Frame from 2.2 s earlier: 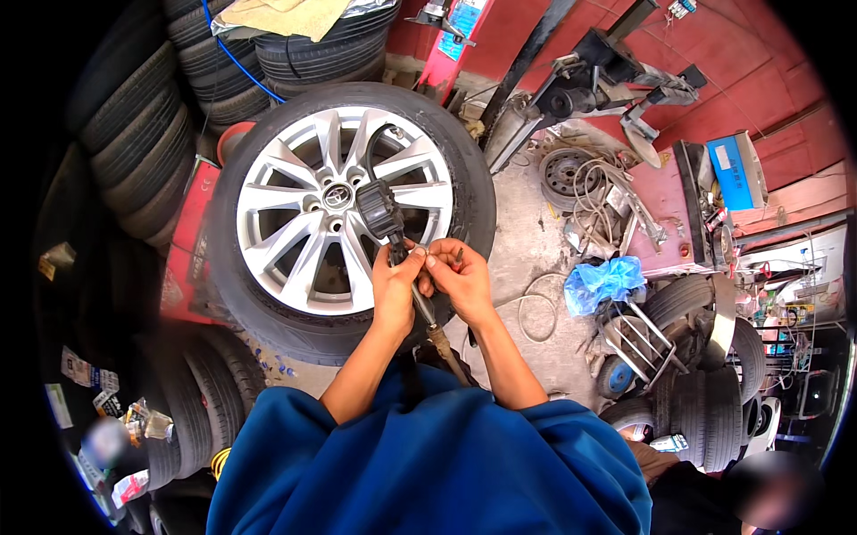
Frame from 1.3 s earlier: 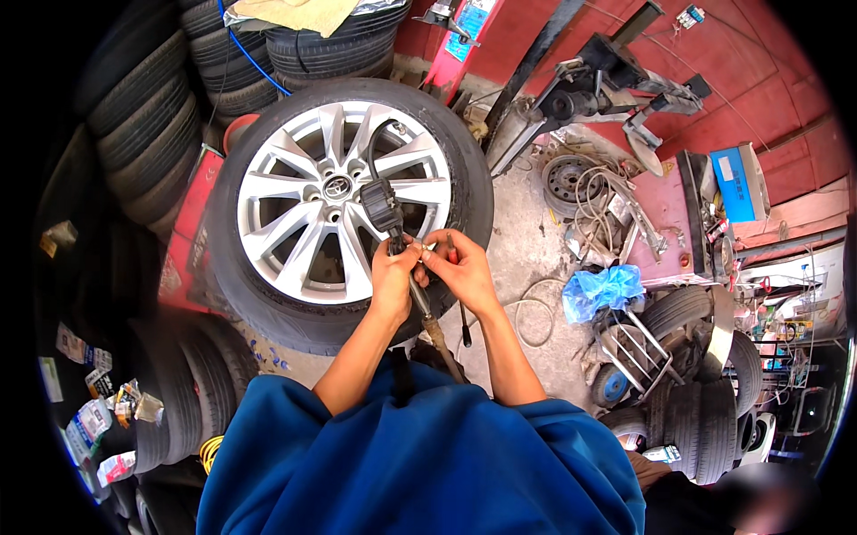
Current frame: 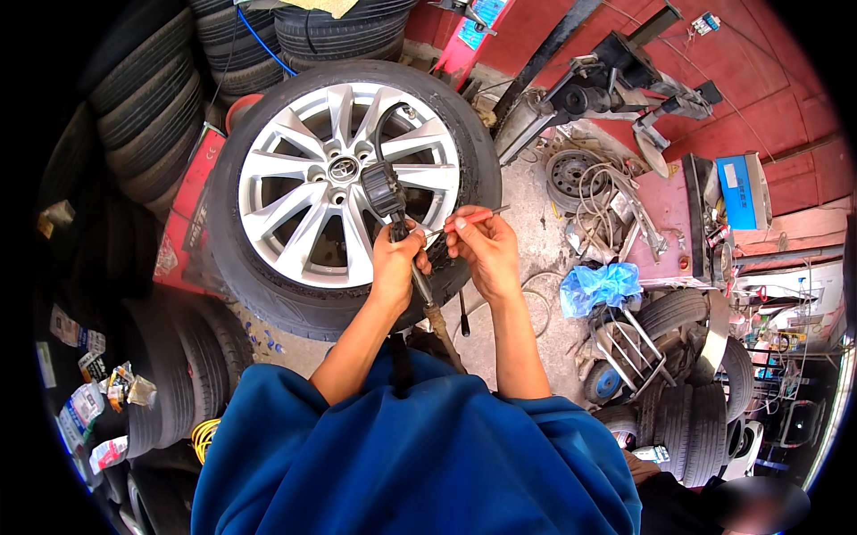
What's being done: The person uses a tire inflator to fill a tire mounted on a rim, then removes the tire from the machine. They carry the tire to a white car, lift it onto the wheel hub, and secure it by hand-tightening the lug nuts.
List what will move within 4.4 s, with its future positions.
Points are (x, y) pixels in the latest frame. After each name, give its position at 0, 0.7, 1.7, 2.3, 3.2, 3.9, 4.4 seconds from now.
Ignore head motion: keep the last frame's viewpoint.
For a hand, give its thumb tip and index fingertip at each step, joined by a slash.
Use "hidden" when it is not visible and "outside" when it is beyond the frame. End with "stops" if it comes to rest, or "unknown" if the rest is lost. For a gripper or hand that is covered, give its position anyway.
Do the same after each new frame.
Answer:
tire inflator with digital gauge and hose: (391, 207) (387, 206) (385, 216) (383, 216) (375, 222) (356, 237) (383, 254)
red-handled valve core tool: (471, 218) (461, 219) (484, 226) (478, 227) (494, 225) (481, 225) (447, 102)
left hand: (422, 230)/(415, 226) (417, 231)/(412, 227) (407, 235)/(407, 234) (407, 234)/(407, 233) (398, 92)/(384, 81) (405, 114)/(395, 111) (309, 118)/(308, 133)
right hand: (461, 218)/(457, 213) (426, 238)/(423, 235) (448, 233)/(450, 232) (443, 234)/(446, 232) (461, 225)/(459, 224) (446, 224)/(448, 223) (427, 113)/(433, 114)

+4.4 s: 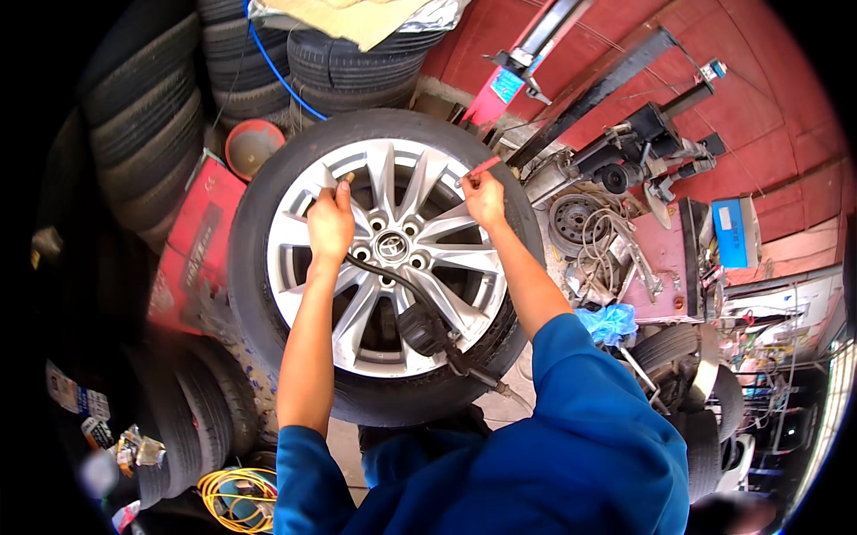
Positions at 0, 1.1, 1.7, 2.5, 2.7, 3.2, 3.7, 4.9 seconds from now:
tire inflator with digital gauge and hose: (431, 337) (421, 343) (434, 334) (453, 329) (455, 327) (459, 326) stops
left hand: (346, 182)/(339, 196) (463, 180)/(460, 176) (453, 179)/(451, 178) (463, 182)/(464, 179) (466, 183)/(468, 176) (468, 183)/(468, 179) (458, 184)/(462, 176) (458, 190)/(467, 180)

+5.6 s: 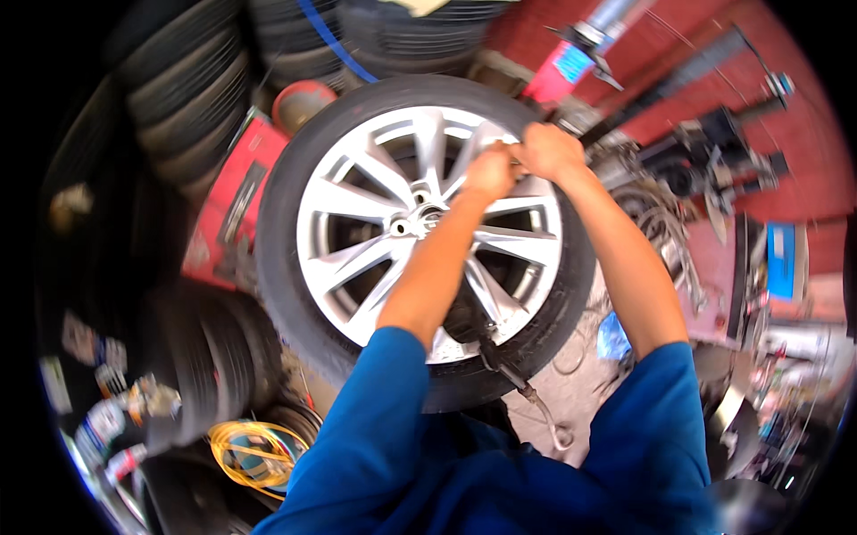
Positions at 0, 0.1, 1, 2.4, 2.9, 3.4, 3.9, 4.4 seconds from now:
tire inflator with digital gauge and hose: (471, 329) (456, 326) (418, 332) (442, 296) (488, 288) (548, 281) (560, 274) (550, 279)
left hand: (522, 170)/(517, 157) (521, 168)/(507, 146) (510, 128)/(484, 147) (482, 150)/(464, 138) (490, 153)/(481, 140) (499, 153)/(494, 143) (505, 155)/(500, 147) (504, 156)/(501, 149)
right hand: (517, 152)/(530, 149) (527, 141)/(542, 145) (472, 298)/(464, 299) (490, 347)/(494, 320) (526, 330)/(526, 301) (560, 317)/(545, 301) stops

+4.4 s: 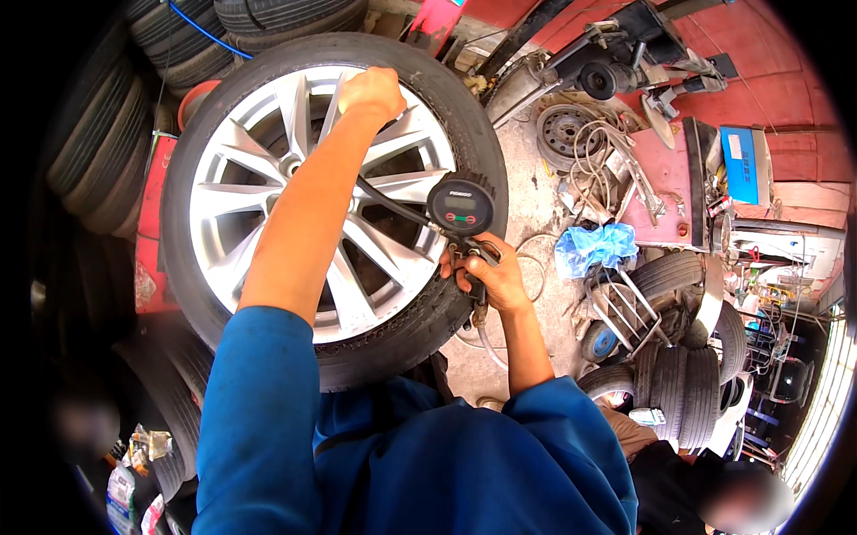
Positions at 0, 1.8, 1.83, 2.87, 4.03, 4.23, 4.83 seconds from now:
tire inflator with digital gauge and hose: (459, 219) (429, 207) stops
right hand: (468, 255)/(455, 238) (451, 243)/(446, 231) stops

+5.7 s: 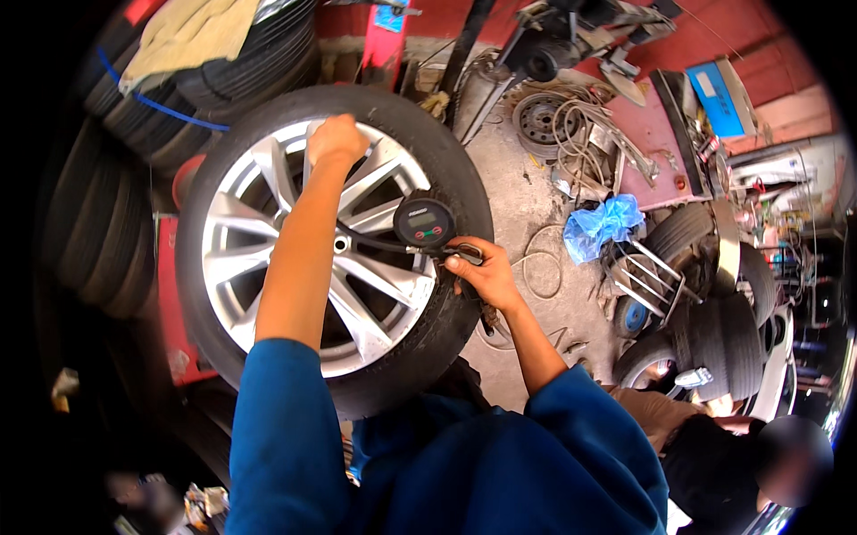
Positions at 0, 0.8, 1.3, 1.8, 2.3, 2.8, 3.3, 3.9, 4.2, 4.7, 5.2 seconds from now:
tire inflator with digital gauge and hose: (427, 233) (431, 230) (428, 230) (414, 225) (421, 292) (631, 304) (575, 263) (568, 262) stops
right hand: (448, 259)/(446, 249) (452, 253)/(446, 244) (454, 252)/(445, 244) (443, 247)/(433, 241) (452, 345)/(455, 312) (619, 322)/(624, 310) (577, 269)/(578, 268) (583, 266)/(582, 265) (526, 304)/(526, 304) (573, 283)/(571, 286) (590, 270)/(591, 270)

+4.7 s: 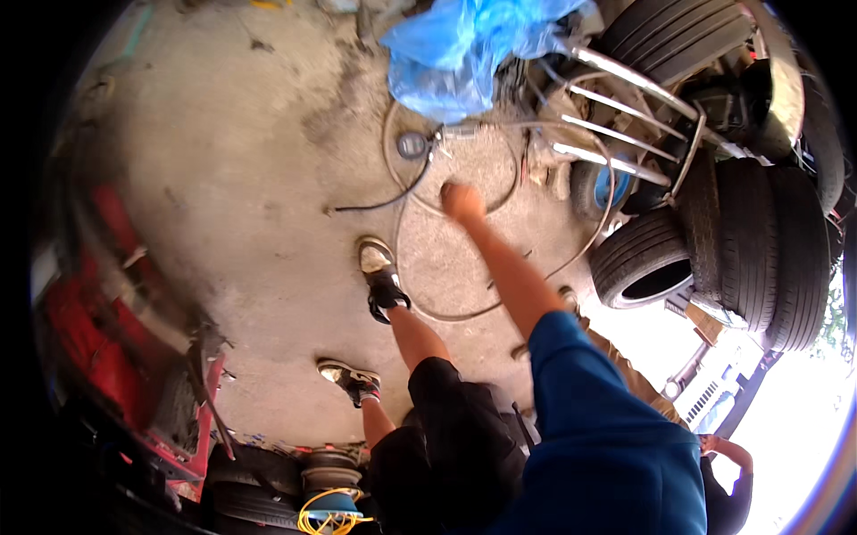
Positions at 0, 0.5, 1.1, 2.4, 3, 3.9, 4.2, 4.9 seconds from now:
tire inflator with digital gauge and hose: (423, 142) (418, 145) (363, 64) (381, 88) (381, 88) hidden hidden hidden
right hand: (447, 190)/(448, 192) (482, 138)/(487, 132) (415, 76)/(425, 73) (391, 246)/(393, 238) (392, 338)/(398, 327) unknown

